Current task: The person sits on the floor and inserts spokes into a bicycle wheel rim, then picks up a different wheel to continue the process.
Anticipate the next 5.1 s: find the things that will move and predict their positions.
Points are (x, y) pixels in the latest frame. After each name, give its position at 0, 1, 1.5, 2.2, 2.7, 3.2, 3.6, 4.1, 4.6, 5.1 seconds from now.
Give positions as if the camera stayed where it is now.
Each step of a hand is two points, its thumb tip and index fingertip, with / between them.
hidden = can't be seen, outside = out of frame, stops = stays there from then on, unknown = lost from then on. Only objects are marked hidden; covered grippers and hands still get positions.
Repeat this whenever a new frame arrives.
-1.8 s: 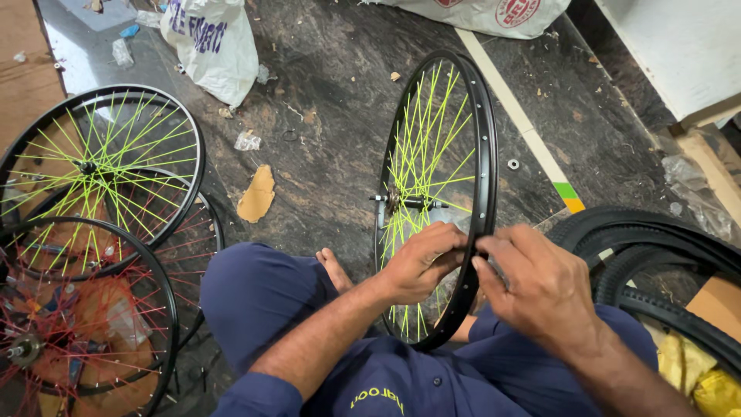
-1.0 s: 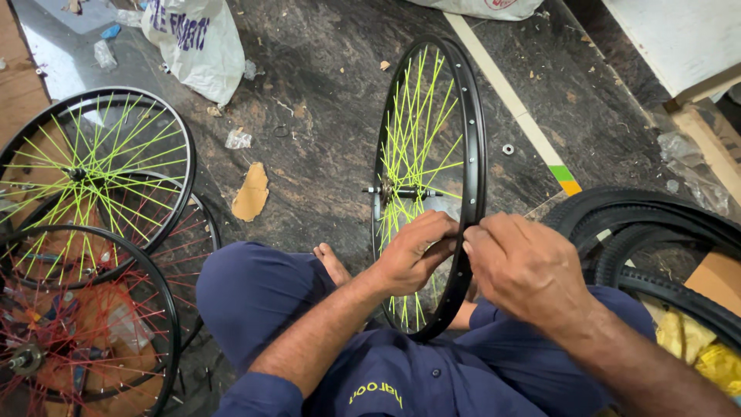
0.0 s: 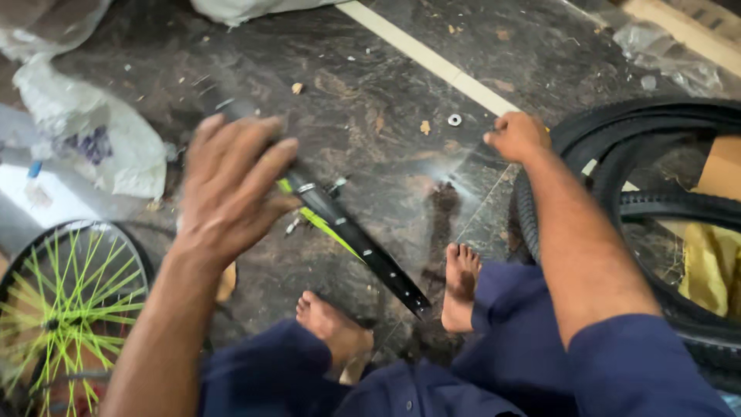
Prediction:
black bicycle wheel with neon green spokes and sprocket: (318, 211) (375, 152) (414, 190) (400, 240) (413, 241) (416, 243) (409, 244) (412, 242) (404, 238) (398, 238)
small round metal spoke wrench: (455, 119) (490, 212) (491, 190) (346, 260) (341, 258) (339, 264) (331, 276) (335, 277) (332, 279) (330, 273)
left hand: (300, 209)/(290, 144) (335, 164)/(347, 109) (392, 176)/(398, 137) (327, 282)/(303, 253) (332, 299)/(315, 266) (334, 301)/(318, 268) (323, 301)/(314, 271) (333, 307)/(317, 277) (328, 308)/(314, 284) (326, 309)/(311, 281)
right hand: (486, 139)/(498, 128) (487, 208)/(497, 213) (484, 184)/(489, 191) (348, 275)/(351, 256) (343, 280)/(346, 257) (336, 266)/(334, 262) (341, 279)/(342, 269) (334, 279)/(340, 264) (334, 281)/(335, 263) (330, 290)/(327, 273)

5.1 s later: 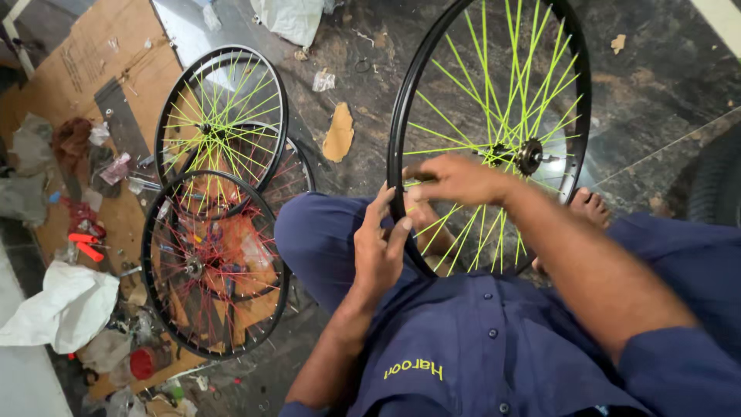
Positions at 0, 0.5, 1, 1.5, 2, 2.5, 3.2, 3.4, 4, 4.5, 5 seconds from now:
black bicycle wheel with neon green spokes and sprocket: (496, 148) (493, 147) (491, 145) (491, 150) (502, 144) (507, 141) (506, 140) (510, 141) (511, 128) (508, 130) (509, 139)
left hand: (406, 220)/(391, 190) (407, 225)/(390, 193) (405, 226)/(386, 192) (404, 229)/(386, 193) (409, 228)/(388, 192) (409, 228)/(389, 193) (402, 228)/(381, 193) (406, 228)/(384, 193) (399, 217)/(372, 172) (445, 198)/(444, 164) (457, 204)/(458, 172)
right hand: (411, 201)/(408, 184) (414, 194)/(415, 191) (404, 206)/(393, 185) (404, 214)/(417, 190) (408, 201)/(397, 181) (413, 190)/(414, 184) (402, 200)/(392, 185) (403, 201)/(404, 178) (405, 188)/(402, 169) (385, 152)/(397, 123) (494, 209)/(508, 200)

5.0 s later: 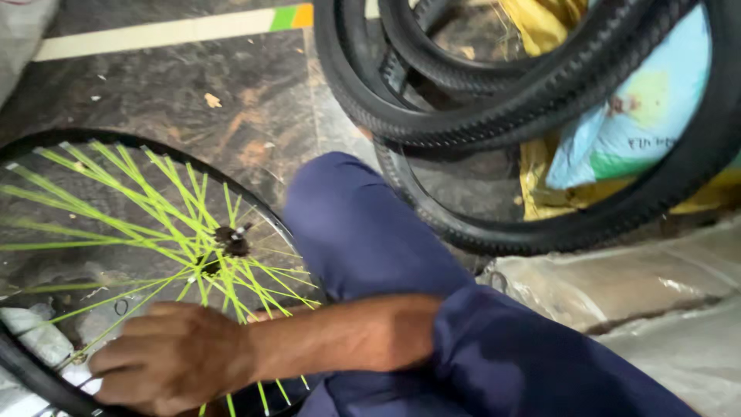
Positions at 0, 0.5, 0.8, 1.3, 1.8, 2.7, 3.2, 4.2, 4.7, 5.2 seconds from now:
black bicycle wheel with neon green spokes and sprocket: (185, 266) (204, 245) (197, 241) (198, 234) (164, 272) (156, 331) (175, 335) (170, 332) (176, 323) (201, 308)
small round metal spoke wrench: hidden hidden (138, 353) (117, 357) (140, 343) (114, 372) (130, 382) (138, 383) (154, 342) (144, 356)
left hand: (219, 339)/(191, 324) (221, 331)/(201, 314) (217, 327)/(201, 310) (200, 323)/(200, 299) (184, 304)/(188, 276) (163, 296)/(191, 265) (186, 297)/(196, 258) (188, 285)/(214, 254) (182, 300)/(201, 265) (206, 265)/(220, 241)
right hand: (129, 397)/(120, 387) (159, 400)/(162, 373) (138, 375)/(124, 336) (102, 381)/(123, 344) (112, 375)/(122, 344) (119, 401)/(90, 387) (127, 408)/(102, 382) (141, 402)/(95, 383) (144, 354)/(126, 346) (146, 376)/(97, 363)

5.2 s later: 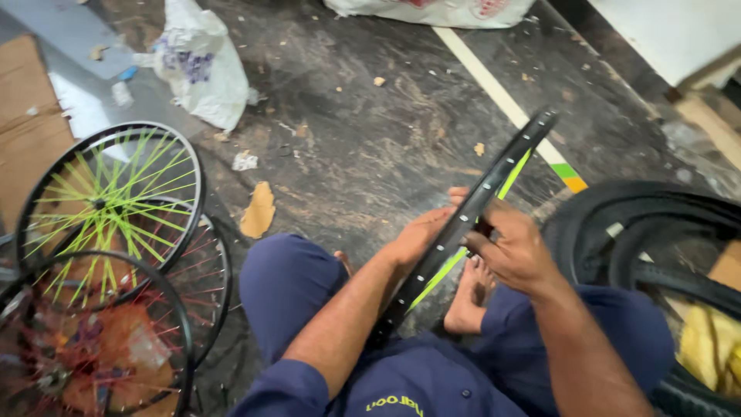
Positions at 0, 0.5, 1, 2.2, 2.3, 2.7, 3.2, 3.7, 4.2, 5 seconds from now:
black bicycle wheel with neon green spokes and sprocket: (457, 237) (478, 222) (468, 221) (442, 215) (442, 215) (437, 216) (435, 210) (429, 213) (432, 219) (431, 220)
small round metal spoke wrench: (486, 232) (496, 227) (479, 223) hidden hidden (453, 196) (448, 202) (446, 197) (444, 196) (444, 207)
left hand: (452, 219)/(467, 220) (454, 225)/(472, 220) (445, 210)/(464, 200) (458, 226)/(439, 188) (455, 227)/(435, 197) (444, 231)/(417, 190) (444, 227)/(430, 198) (438, 229)/(425, 193) (430, 211)/(430, 191) (427, 210)/(428, 200)
right hand: (461, 236)/(461, 203) (467, 216)/(493, 218) (452, 233)/(458, 205) (468, 185)/(460, 184) (466, 180)/(456, 186) (449, 197)/(448, 182) (439, 218)/(448, 182) (453, 196)/(446, 186) (452, 196)/(454, 191) (442, 208)/(433, 192)

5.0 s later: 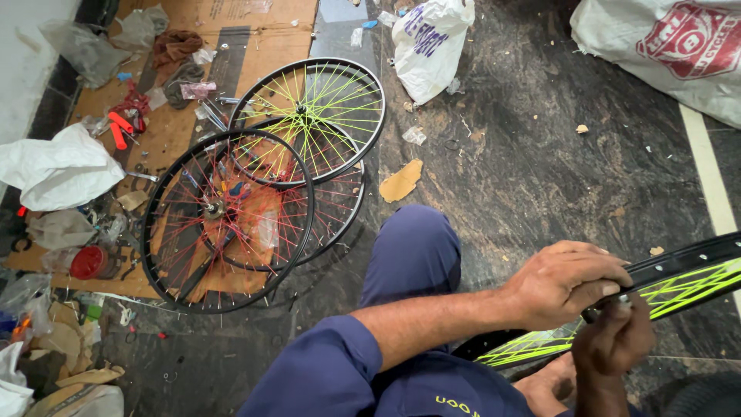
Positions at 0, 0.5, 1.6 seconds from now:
small round metal spoke wrench: (623, 301) (611, 303) (591, 302)
left hand: (612, 292)/(620, 284) (610, 293)/(615, 284) (590, 289)/(602, 279)
right hand: (622, 301)/(618, 279) (587, 298)/(629, 282) (579, 300)/(597, 279)

